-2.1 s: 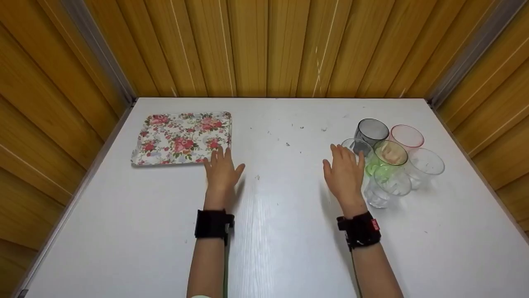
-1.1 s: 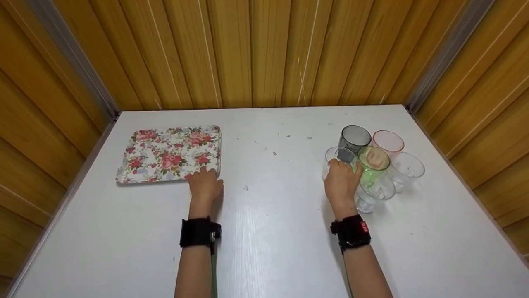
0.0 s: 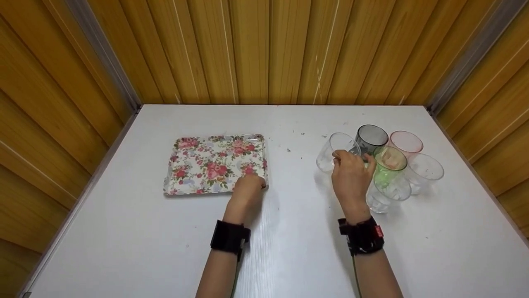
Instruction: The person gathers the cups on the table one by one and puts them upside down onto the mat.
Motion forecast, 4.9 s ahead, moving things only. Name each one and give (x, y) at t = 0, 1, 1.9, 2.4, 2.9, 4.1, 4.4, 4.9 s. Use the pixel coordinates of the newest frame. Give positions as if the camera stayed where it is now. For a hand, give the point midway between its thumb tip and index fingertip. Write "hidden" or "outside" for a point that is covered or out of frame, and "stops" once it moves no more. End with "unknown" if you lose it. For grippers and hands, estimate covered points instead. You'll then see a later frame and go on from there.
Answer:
clear smooth glass: (336, 152) (276, 129) (257, 121) (245, 123) (239, 128) (235, 125) stops
left hand: (265, 192) (260, 191) (261, 181) (241, 144) (238, 141) (235, 137) (235, 137) (232, 134)
right hand: (340, 159) (279, 137) (260, 128) (250, 130) (244, 131) (252, 123) stops

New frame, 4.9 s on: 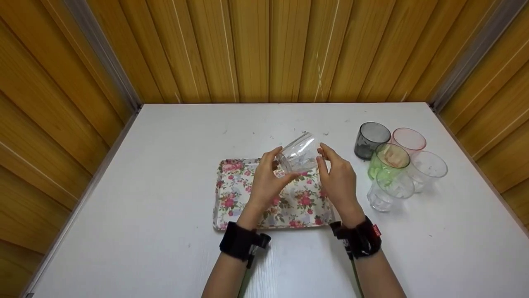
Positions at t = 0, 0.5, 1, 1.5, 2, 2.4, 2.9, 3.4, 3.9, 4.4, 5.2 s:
clear smooth glass: (299, 154) (298, 155) (297, 155) (296, 156) (295, 157) (294, 158) (292, 160) (291, 160) (289, 161) stops
right hand: (323, 153) (323, 154) (322, 155) (321, 157) (319, 158) (319, 158) (316, 160) (315, 162) (313, 165) (311, 167) (309, 170)

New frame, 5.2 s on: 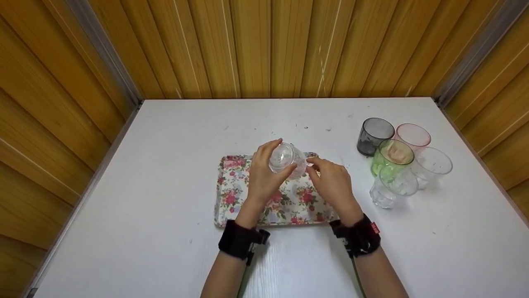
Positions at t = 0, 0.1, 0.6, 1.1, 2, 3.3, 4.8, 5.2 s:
clear smooth glass: (288, 159) (287, 159) (278, 159) (264, 159) (250, 162) (244, 161) (238, 160) (238, 160)
left hand: (293, 154) (294, 155) (285, 154) (272, 153) (257, 155) (252, 154) (246, 154) (245, 154)
right hand: (311, 167) (311, 167) (316, 169) (325, 169) (335, 167) (360, 159) (394, 176) (393, 178)

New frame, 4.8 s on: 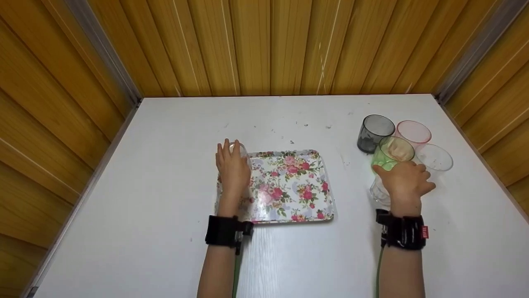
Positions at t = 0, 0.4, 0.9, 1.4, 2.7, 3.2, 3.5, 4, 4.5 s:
clear faceted glass: (388, 186) (388, 186) (388, 185) (387, 184) (371, 180) (360, 175) (355, 173) (346, 168) (340, 165)
right hand: (394, 173) (394, 175) (393, 178) (395, 176) (378, 168) (371, 164) (367, 161) (360, 156) (356, 155)

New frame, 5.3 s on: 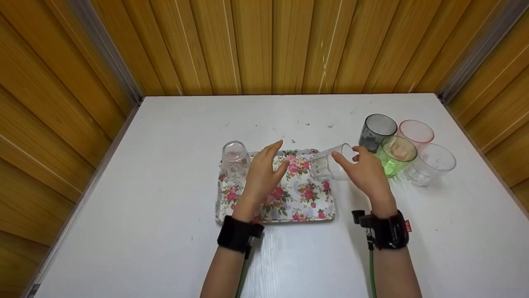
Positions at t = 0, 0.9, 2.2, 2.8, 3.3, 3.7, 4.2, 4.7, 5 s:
clear faceted glass: (332, 163) (323, 162) (318, 164) (318, 165) (317, 166) (316, 166) (315, 166) (312, 167) (310, 168)
left hand: (290, 154) (302, 163) (306, 170) stops
right hand: (349, 152) (341, 151) (333, 153) (332, 153) (332, 154) stops

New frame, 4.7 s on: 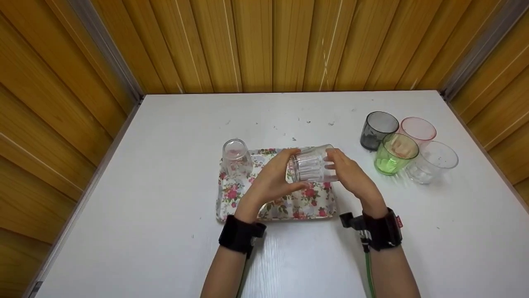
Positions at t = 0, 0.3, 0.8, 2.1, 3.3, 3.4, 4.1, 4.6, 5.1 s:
clear faceted glass: (312, 165) (310, 166) (309, 167) (302, 166) (297, 164) (297, 164) (295, 163) stops
right hand: (332, 154) (330, 155) (331, 156) (324, 161) (316, 167) (316, 167) (314, 170) (319, 169) (335, 161)

